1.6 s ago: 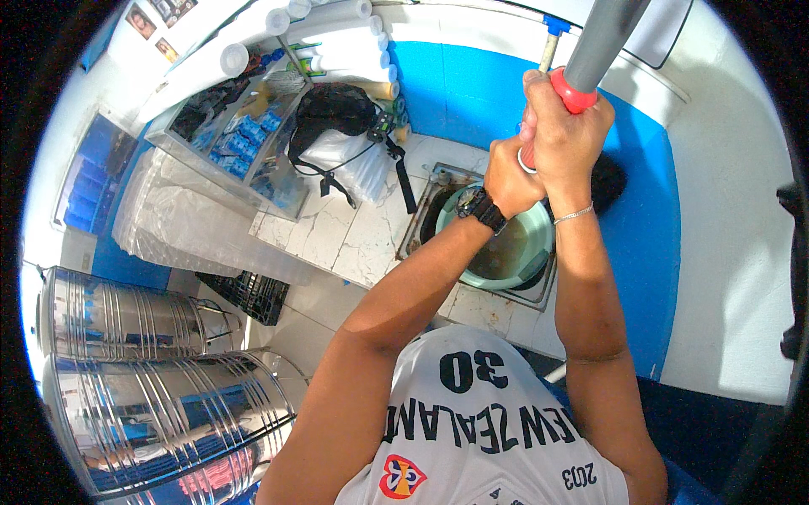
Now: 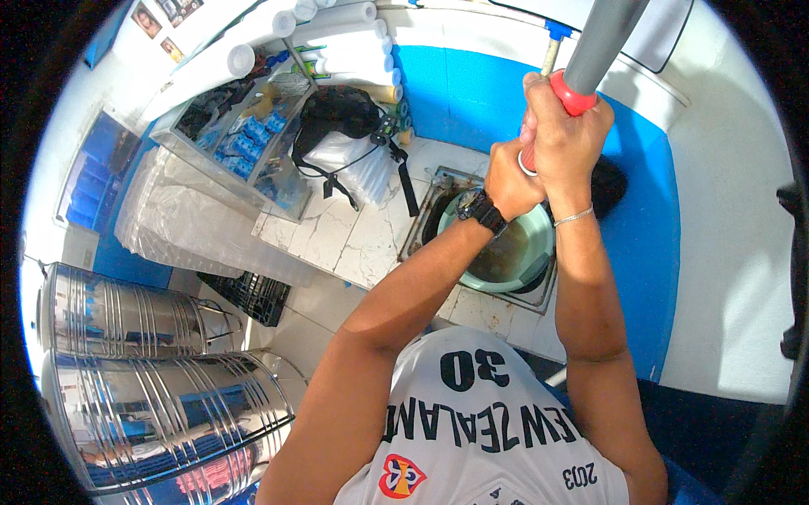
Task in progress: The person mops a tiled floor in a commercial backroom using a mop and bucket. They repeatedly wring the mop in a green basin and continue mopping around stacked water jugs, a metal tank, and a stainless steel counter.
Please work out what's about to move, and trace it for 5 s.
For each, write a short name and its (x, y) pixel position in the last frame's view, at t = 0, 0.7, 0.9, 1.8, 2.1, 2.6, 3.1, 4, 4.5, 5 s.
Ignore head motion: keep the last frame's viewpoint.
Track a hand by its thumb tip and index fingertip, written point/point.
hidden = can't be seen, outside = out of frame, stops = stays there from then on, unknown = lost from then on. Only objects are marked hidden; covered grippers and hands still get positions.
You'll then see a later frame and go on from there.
mop with grey and red handle: (570, 96) (568, 102) (569, 98) (482, 68) (474, 61) (476, 59) (469, 57) (491, 69) (503, 69) (509, 68)
left hand: (561, 167)/(546, 156) (558, 171)/(543, 162) (560, 166)/(543, 158) (507, 157)/(499, 133) (500, 155)/(489, 129) (492, 153)/(481, 123) (440, 130)/(469, 118) (507, 166)/(494, 131) (531, 167)/(518, 134) (531, 158)/(520, 134)
right hand: (527, 74)/(533, 109) (524, 80)/(531, 114) (526, 75)/(531, 107) (492, 69)/(501, 70) (490, 71)/(499, 71) (488, 67)/(499, 66) (487, 69)/(500, 71) (490, 74)/(497, 78) (489, 69)/(499, 73) (487, 62)/(500, 73)

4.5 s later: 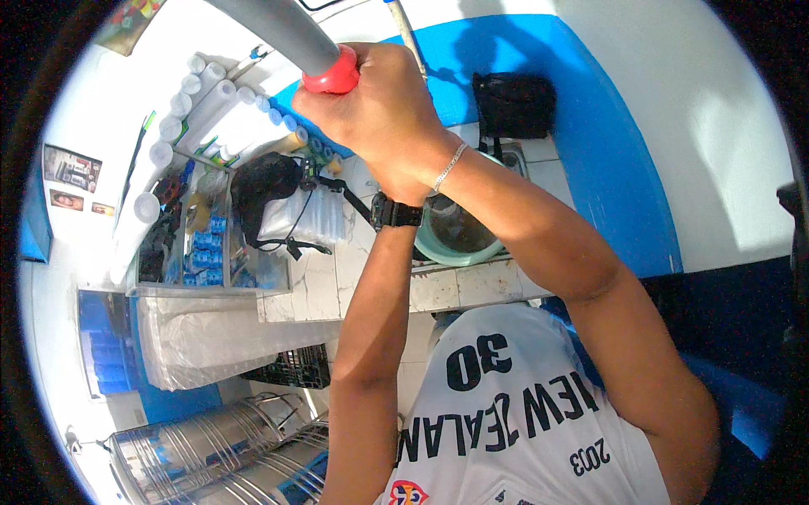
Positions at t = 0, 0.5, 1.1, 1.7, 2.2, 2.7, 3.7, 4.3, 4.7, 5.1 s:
mop with grey and red handle: (334, 73) (341, 67) (351, 60) (362, 76) (265, 125) (265, 131) (290, 118) (290, 123) (268, 150) (269, 135)
green plastic basin: (463, 220) (463, 220) (463, 220) (463, 220) (463, 220) (456, 202) (467, 175) (465, 190) (454, 201) (445, 205)
left hand: (434, 134)/(403, 112) (430, 126)/(407, 110) (437, 111)/(423, 104) (431, 109)/(413, 96) (339, 121)/(336, 135) (321, 123)/(319, 138) (314, 131)/(318, 128) (317, 132)/(319, 132) (320, 137)/(310, 149) (335, 118)/(332, 131)
right hand: (294, 99)/(315, 89) (292, 93)/(317, 87) (301, 86)/(329, 93) (318, 108)/(337, 95) (519, 208)/(532, 204) (496, 196)/(501, 194) (490, 213)/(504, 210) (497, 237)/(507, 231) (505, 204)/(507, 201) (477, 223)/(478, 222)

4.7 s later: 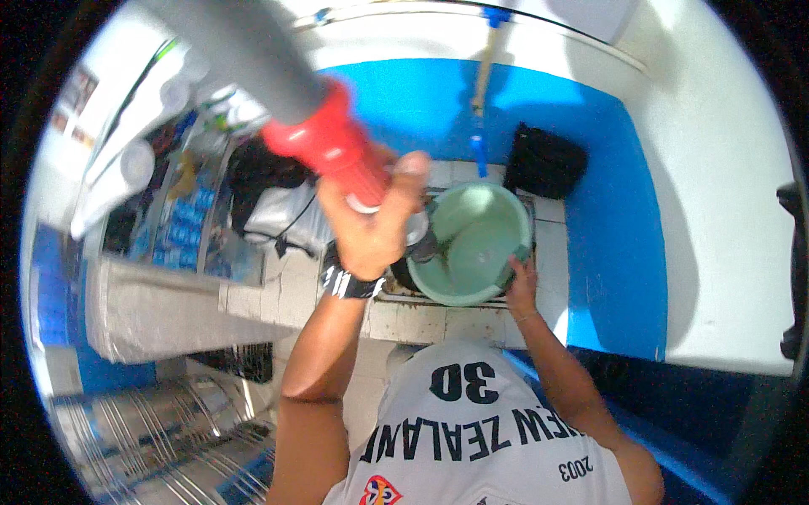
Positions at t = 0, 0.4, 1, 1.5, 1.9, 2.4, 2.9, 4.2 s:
mop with grey and red handle: (339, 149) (360, 135) (379, 179) (386, 198) (399, 192) (416, 193) (471, 187) (232, 436)
green plastic basin: (470, 245) (455, 241) stops
left hand: (417, 163)/(393, 168) (445, 148)/(426, 157) (446, 175)/(430, 181) (448, 184)/(433, 191) (459, 185)/(441, 189) (465, 193)/(447, 197) (499, 201)/(490, 191) (346, 476)/(340, 461)
right hand: (512, 256)/(512, 253) (474, 264)/(473, 262) (506, 223)/(512, 230) (505, 203)/(518, 200) (560, 196)/(562, 179) (544, 231)/(545, 226) (534, 214)/(522, 165) unknown

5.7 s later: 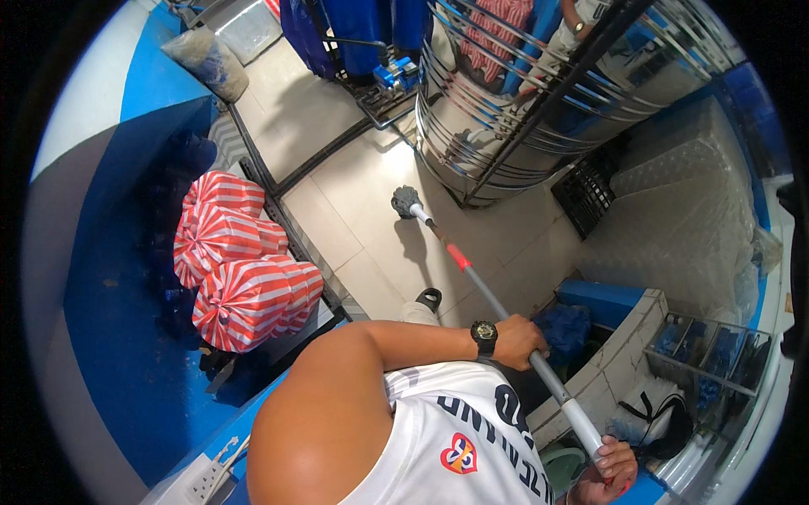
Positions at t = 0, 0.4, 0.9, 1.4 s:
mop with grey and red handle: (460, 258) (458, 282) (412, 183) (443, 204)
left hand: (539, 360)/(533, 354) (499, 354)/(502, 349) (449, 236)/(446, 225) (495, 284)/(491, 273)
right hand: (626, 467)/(607, 474) (573, 419)/(559, 425) (485, 286)/(479, 280) (533, 322)/(523, 314)

